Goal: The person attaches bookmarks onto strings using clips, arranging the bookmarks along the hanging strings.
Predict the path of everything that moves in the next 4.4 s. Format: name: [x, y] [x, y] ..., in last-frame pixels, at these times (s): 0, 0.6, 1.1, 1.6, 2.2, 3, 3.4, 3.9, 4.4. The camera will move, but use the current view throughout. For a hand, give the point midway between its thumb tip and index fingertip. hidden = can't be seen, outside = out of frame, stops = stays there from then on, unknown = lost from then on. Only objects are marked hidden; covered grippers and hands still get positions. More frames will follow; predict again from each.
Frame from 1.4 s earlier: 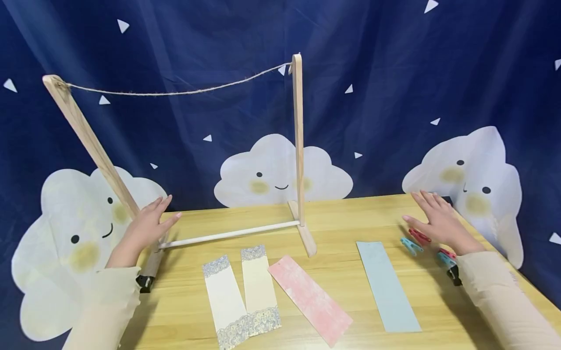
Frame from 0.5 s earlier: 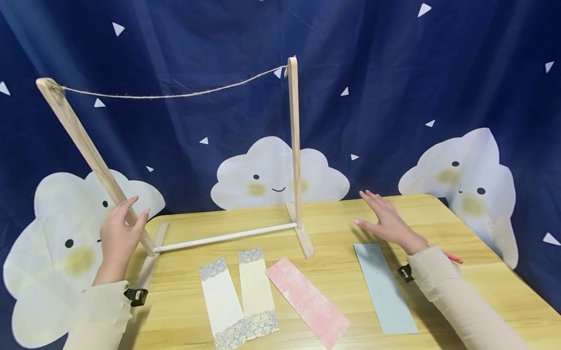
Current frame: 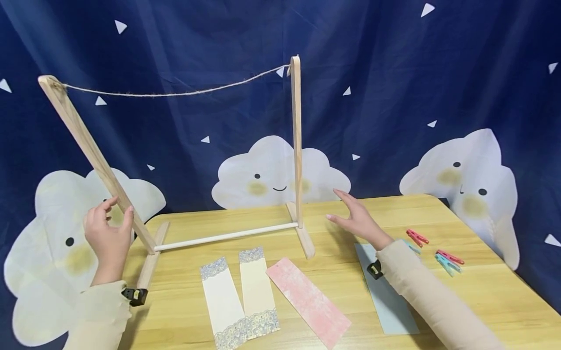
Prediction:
wooden rack with string: [226, 236] [226, 236] [226, 236] [227, 236] [242, 233] [259, 229] [265, 228] [271, 227] [277, 225]
left hand: [117, 202] [114, 208] [120, 209] [125, 209] [146, 205] [168, 198] [175, 197] [184, 196] [191, 194]
right hand: [330, 203] [305, 193] [296, 187] [296, 186] [314, 186] [332, 184] [339, 183] [346, 182] [353, 182]

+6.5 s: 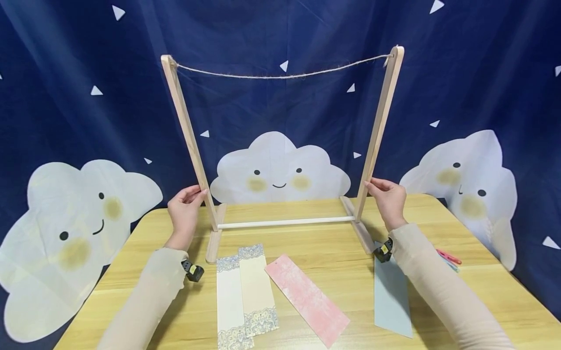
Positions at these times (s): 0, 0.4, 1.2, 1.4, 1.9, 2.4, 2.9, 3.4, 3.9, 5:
white bookmark with patterned ends: [231, 301] [231, 301] [231, 301] [231, 301] [231, 301] [231, 301] [231, 298] [229, 299] [224, 294] [215, 293]
left hand: [200, 188] [194, 195] [207, 242] [212, 257] [214, 277] [215, 282] [220, 281] [222, 285] [220, 287] [211, 282]
right hand: [367, 180] [375, 186] [405, 209] [411, 216] [422, 231] [421, 235] [417, 238] [417, 242] [418, 243] [421, 238]

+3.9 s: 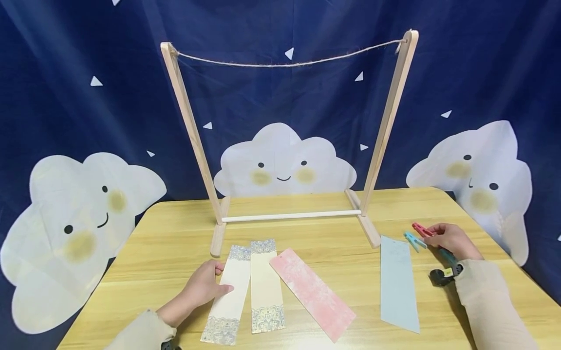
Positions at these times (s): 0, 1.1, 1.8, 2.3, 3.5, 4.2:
white bookmark with patterned ends: [230, 293] [220, 292] [210, 279] [214, 245] [235, 180] [233, 143]
red clothespin: [422, 230] [422, 228] [419, 215] [406, 203] [327, 151] [274, 102]
left hand: [225, 281] [216, 276] [208, 260] [206, 231] [220, 174] [217, 137]
right hand: [426, 238] [429, 233] [428, 214] [416, 200] [325, 141] [270, 87]

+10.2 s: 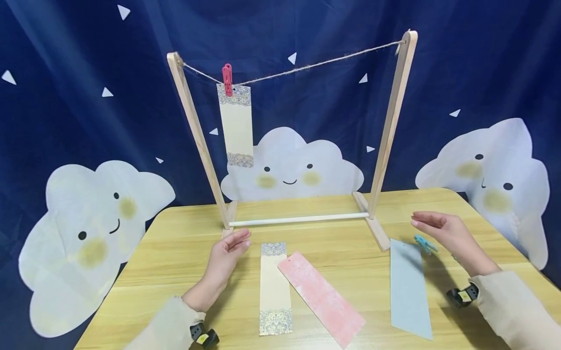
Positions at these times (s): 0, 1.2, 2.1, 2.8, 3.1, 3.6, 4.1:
cream bookmark with patterned ends: [274, 288] [274, 288] [276, 287] [266, 285] [262, 284] [259, 282] [256, 276]
light blue clothespin: [425, 244] [425, 244] [425, 243] [424, 241] [425, 241] [424, 237] [423, 227]
left hand: [246, 239] [257, 263] [263, 267] [262, 271] [260, 269] [255, 267] [253, 259]
right hand: [414, 218] [427, 237] [432, 253] [432, 250] [433, 249] [431, 238] [433, 225]

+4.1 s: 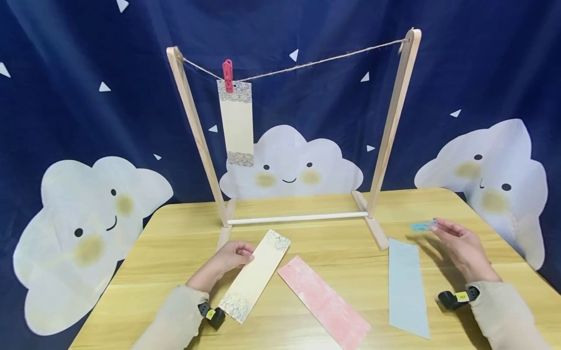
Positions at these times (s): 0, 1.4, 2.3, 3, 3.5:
cream bookmark with patterned ends: [255, 275] [287, 195] [281, 162] [278, 145] [279, 139]
light blue clothespin: [423, 227] [345, 172] [306, 120] [292, 75] [273, 55]
left hand: [252, 257] [275, 186] [266, 154] [262, 137] [264, 131]
right hand: [432, 225] [345, 164] [304, 110] [289, 62] [270, 42]

